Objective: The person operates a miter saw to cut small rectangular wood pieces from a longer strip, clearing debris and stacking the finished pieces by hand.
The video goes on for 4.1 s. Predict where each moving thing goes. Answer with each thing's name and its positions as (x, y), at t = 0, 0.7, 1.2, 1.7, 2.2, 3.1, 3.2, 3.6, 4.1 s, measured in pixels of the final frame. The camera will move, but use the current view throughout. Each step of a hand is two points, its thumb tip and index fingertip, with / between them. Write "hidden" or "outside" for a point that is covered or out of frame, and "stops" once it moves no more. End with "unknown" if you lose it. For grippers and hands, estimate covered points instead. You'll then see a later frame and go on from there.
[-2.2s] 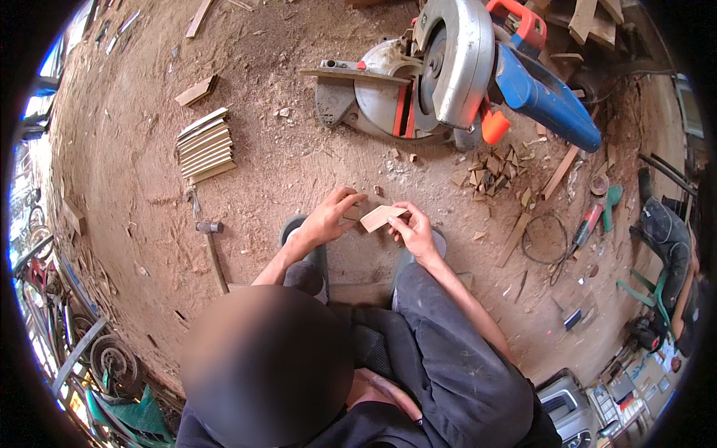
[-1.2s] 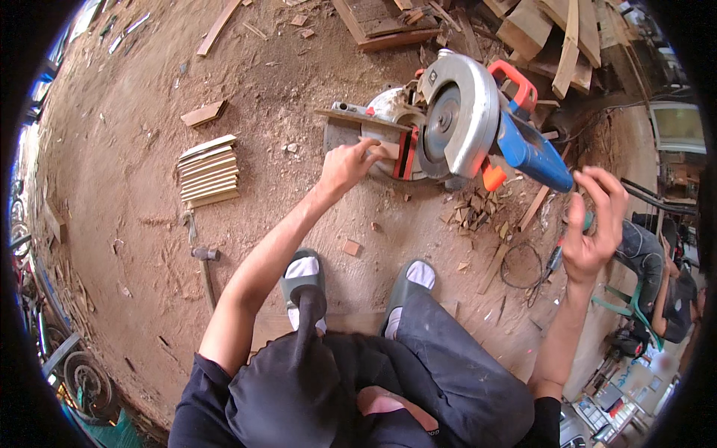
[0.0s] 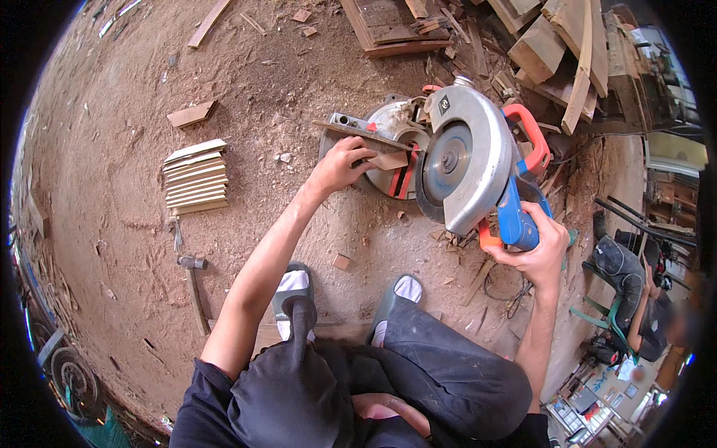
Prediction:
miter saw with blue handle: (476, 166) (454, 173) (449, 173) stops
right hand: (490, 242)/(517, 209) (462, 248)/(471, 232) stops

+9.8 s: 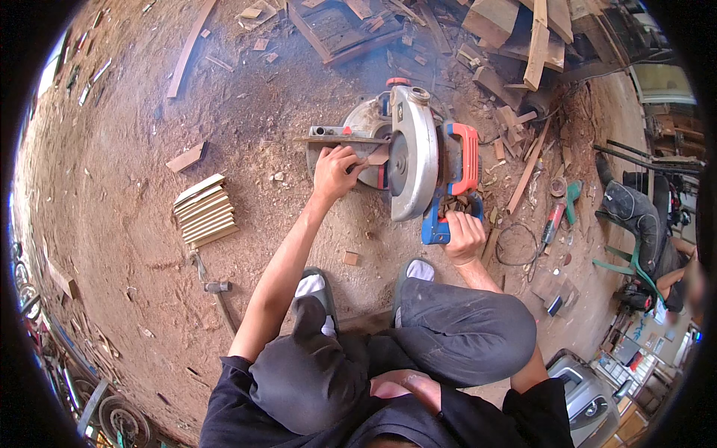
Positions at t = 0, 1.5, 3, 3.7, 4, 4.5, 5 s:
small trapezoid wood piece: (378, 156) (381, 157) (379, 155) (335, 198) (333, 216) (349, 235) (381, 250)
miter saw with blue handle: (423, 159) (425, 158) (420, 154) (432, 147) (441, 139) stops
left hand: (367, 166)/(358, 165) (369, 166)/(362, 164) (368, 164)/(359, 162) (320, 196)/(318, 193) (313, 217)/(311, 211) (325, 228)/(316, 212) (353, 241)/(361, 247)
right hand: (447, 221)/(450, 212) (444, 222)/(447, 213) (438, 219)/(442, 209) (462, 208)/(480, 182) (480, 193)/(502, 157) (496, 172)/(516, 150) (406, 256)/(411, 238)

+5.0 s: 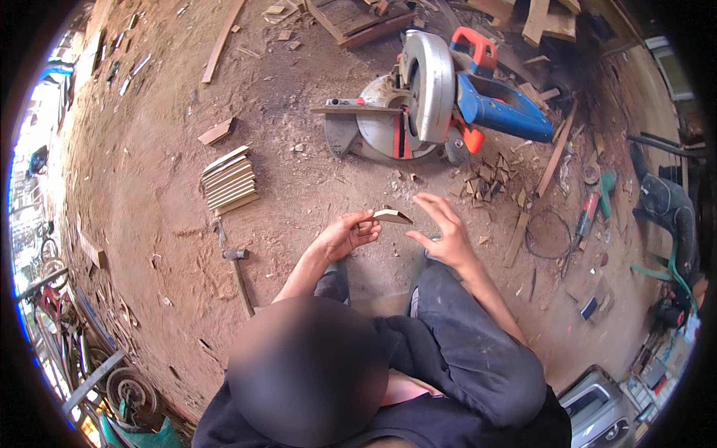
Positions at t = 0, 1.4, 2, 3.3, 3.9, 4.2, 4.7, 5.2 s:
small trapezoid wood piece: (391, 216) (347, 213) (243, 142) (216, 114) stops
small square reddish wood offcut: (368, 232) (368, 232) (368, 232) (368, 232) (371, 222) (399, 209) (440, 191) (457, 188)
left hand: (366, 210)/(375, 217) (346, 218)/(346, 207) (236, 145)/(235, 144) (308, 228)/(306, 218) (321, 246)/(323, 237) stops
right hand: (416, 222)/(421, 203) (404, 230)/(406, 205) (409, 237)/(405, 230) (404, 238)/(406, 233) (370, 233)/(369, 215) (382, 228)/(378, 213) (434, 193)/(439, 183) (481, 184)/(480, 184)

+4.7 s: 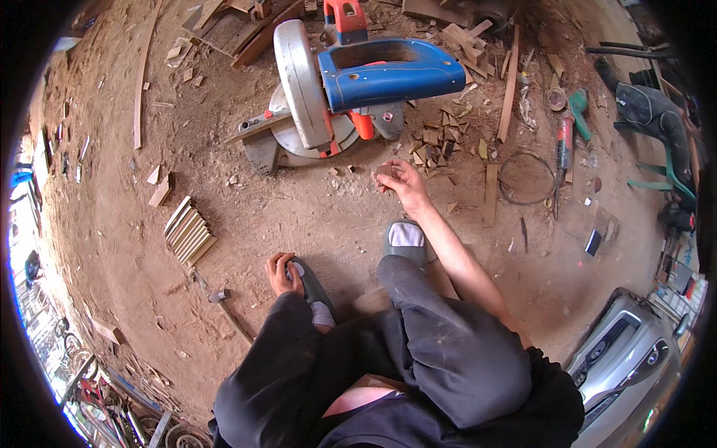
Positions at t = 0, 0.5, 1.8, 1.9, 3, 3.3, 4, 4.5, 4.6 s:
small square reddish wood offcut: (384, 172) (401, 164) (401, 164) (401, 164) hidden hidden hidden hidden hidden
left hand: (289, 263)/(291, 256) (288, 264)/(290, 257) (290, 264)/(292, 257) (289, 264)/(292, 257) (270, 294)/(263, 285) (271, 308)/(264, 300) (265, 304)/(261, 297) (253, 282)/(249, 274) (245, 271)/(241, 262)
right hand: (379, 177)/(382, 164) (427, 151)/(427, 151) (346, 179)/(338, 174) (349, 178)/(343, 173) (361, 170)/(355, 163) (360, 169)/(350, 162) (394, 152)/(393, 146) (433, 169)/(435, 163) (420, 183)/(421, 178)

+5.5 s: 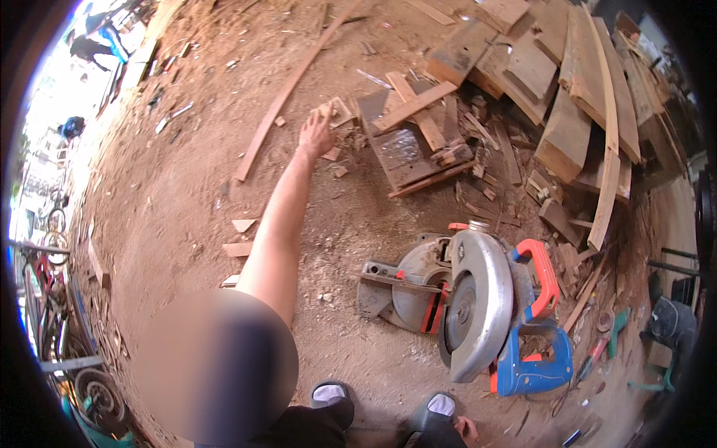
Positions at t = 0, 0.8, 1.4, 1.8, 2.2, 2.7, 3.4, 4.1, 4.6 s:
small tan rectangular wood piece: (326, 110) (314, 113) (354, 241) (396, 366) (408, 357) (405, 368) (407, 371) (426, 372) (426, 372)
left hand: (335, 131)/(329, 102) (307, 110)/(305, 103) (330, 239)/(338, 226) (391, 355)/(400, 352) (406, 330)/(412, 318) (425, 305)/(432, 286) (427, 311)/(429, 303) (422, 374)/(420, 369) (436, 351)/(442, 339)
right hand: (460, 418)/(458, 418) (457, 425)/(454, 426) (469, 401)/(467, 395) (411, 369)/(409, 361) (410, 359)/(411, 359) (408, 367)/(406, 368) (410, 371)/(410, 372) (404, 338)/(411, 343) (390, 299)/(401, 317)

